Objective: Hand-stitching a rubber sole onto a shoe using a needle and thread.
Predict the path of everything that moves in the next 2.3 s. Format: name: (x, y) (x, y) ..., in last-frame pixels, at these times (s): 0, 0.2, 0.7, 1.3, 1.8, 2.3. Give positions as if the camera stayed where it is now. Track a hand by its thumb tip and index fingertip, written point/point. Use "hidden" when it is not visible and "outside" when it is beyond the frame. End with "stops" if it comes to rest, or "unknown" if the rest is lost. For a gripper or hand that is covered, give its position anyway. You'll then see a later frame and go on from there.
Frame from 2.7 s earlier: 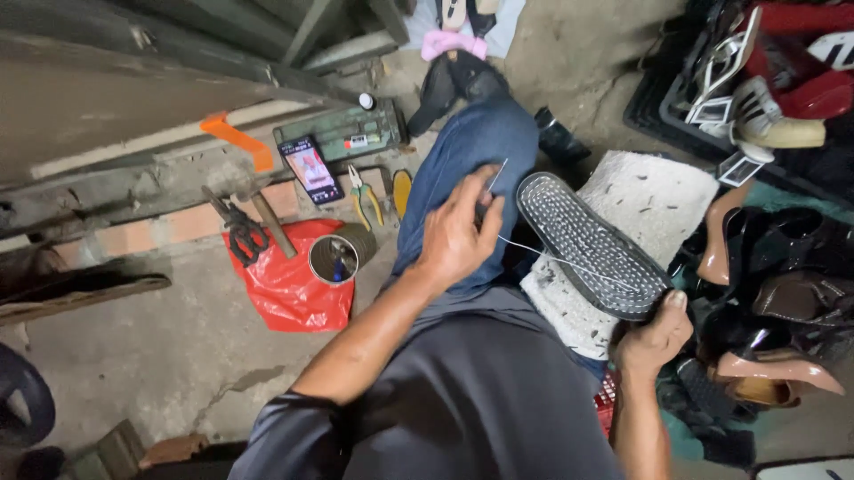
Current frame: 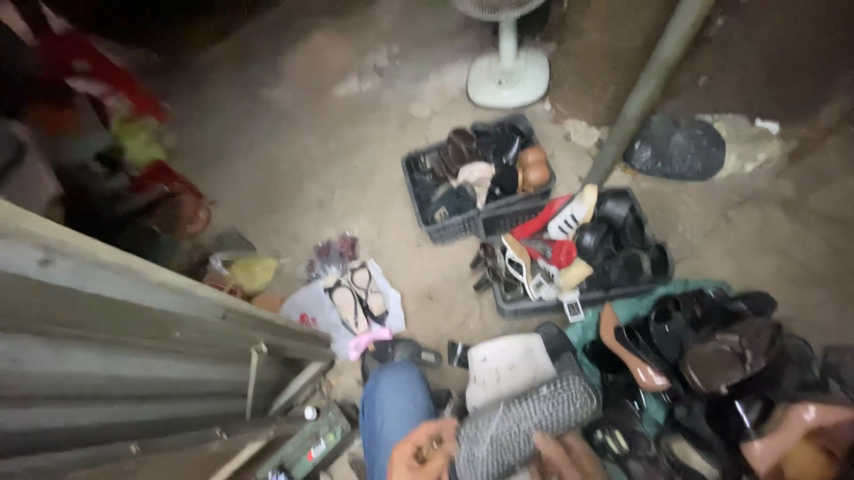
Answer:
black sandal with white-stitched sole: (524, 424) (546, 403) (559, 410) (563, 413) (569, 416) (572, 418)
stitching awl needle: (430, 451) (415, 443) (444, 447) (448, 434) (359, 445) (476, 433)
white thread: hidden hidden (509, 402) (502, 408) (418, 424) (423, 424)
left hand: (453, 439)/(454, 425) (433, 435)/(438, 420) (458, 450)/(460, 440) (465, 439)/(468, 432) (375, 443)/(363, 423) (473, 447)/(486, 434)
right hand: (538, 458)/(538, 437) (548, 417)/(558, 463) (556, 425)/(560, 448) (557, 427)/(565, 450) (565, 434)/(568, 452) (567, 442)/(567, 458)

